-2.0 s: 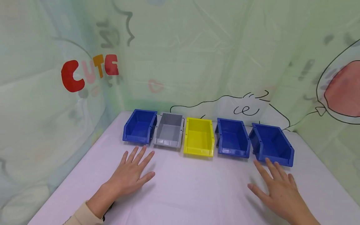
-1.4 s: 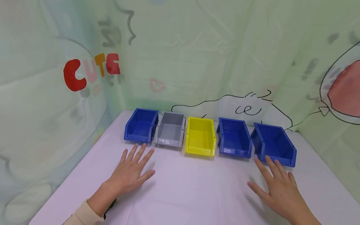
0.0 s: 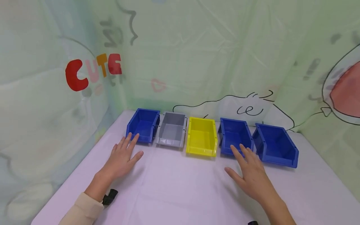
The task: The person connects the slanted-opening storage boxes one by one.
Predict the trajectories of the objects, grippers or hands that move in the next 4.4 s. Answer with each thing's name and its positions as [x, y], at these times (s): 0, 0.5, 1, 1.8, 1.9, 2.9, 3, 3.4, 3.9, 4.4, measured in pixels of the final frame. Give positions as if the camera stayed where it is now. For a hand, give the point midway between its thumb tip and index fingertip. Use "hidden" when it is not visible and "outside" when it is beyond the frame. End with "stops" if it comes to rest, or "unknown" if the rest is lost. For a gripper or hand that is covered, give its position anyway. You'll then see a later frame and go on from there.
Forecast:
right hand: [236, 157] [226, 152] [216, 149] [188, 141] [187, 141] [175, 138] [175, 139] [174, 144] [176, 143] [175, 140]

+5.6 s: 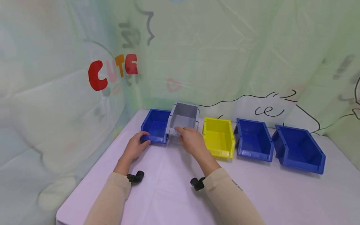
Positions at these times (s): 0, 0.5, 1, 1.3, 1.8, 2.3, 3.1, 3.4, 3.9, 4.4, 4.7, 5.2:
gray storage bin: [183, 120] [184, 120] [183, 120] [182, 120] [183, 121] [183, 122] [182, 123] [183, 125] [183, 129] stops
right hand: [186, 132] [185, 133] [186, 134] [185, 134] [185, 134] [185, 135] [184, 136] [184, 137] [184, 141] [184, 141] [183, 142] [182, 138]

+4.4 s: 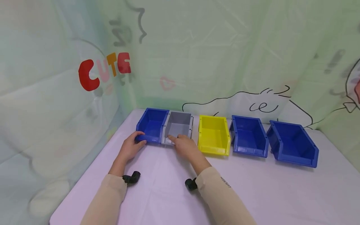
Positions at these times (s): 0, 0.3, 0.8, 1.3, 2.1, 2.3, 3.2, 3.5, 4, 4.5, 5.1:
yellow storage bin: [214, 135] [214, 135] [214, 135] [214, 135] [214, 135] [214, 135] [214, 135] [215, 135] [215, 133] [215, 128] [211, 124]
left hand: [153, 138] [153, 137] [152, 133] [145, 126] [151, 124] [158, 128] [172, 136] stops
right hand: [180, 140] [179, 140] [178, 137] [184, 133] [204, 129] [206, 131] [207, 141] [207, 141] [208, 139] [207, 134] [204, 130]

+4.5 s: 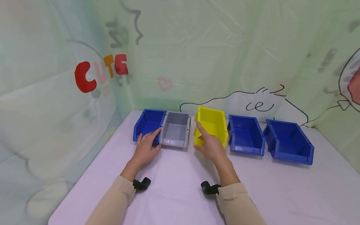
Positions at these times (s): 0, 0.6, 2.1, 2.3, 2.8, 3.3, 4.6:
yellow storage bin: [212, 128] [208, 123] [205, 124] [205, 124] [205, 124] [205, 125] [203, 128]

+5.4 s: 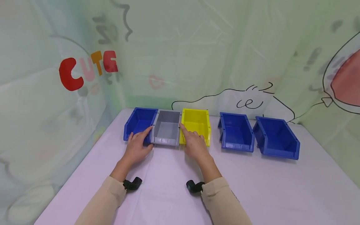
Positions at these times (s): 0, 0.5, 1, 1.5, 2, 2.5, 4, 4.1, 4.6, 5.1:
right hand: [191, 135] [191, 135] [191, 136] [191, 136] [191, 137] [191, 138] [195, 132] [197, 130] [207, 123] [218, 121]

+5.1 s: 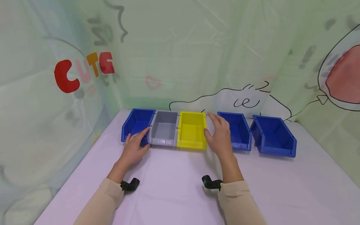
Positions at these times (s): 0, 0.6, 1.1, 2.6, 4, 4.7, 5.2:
blue storage bin: [235, 131] [235, 131] [235, 131] [234, 131] [235, 128] [232, 122] [227, 122]
right hand: [215, 121] [225, 122] [228, 129] [226, 136] [229, 134] [225, 130] [221, 130]

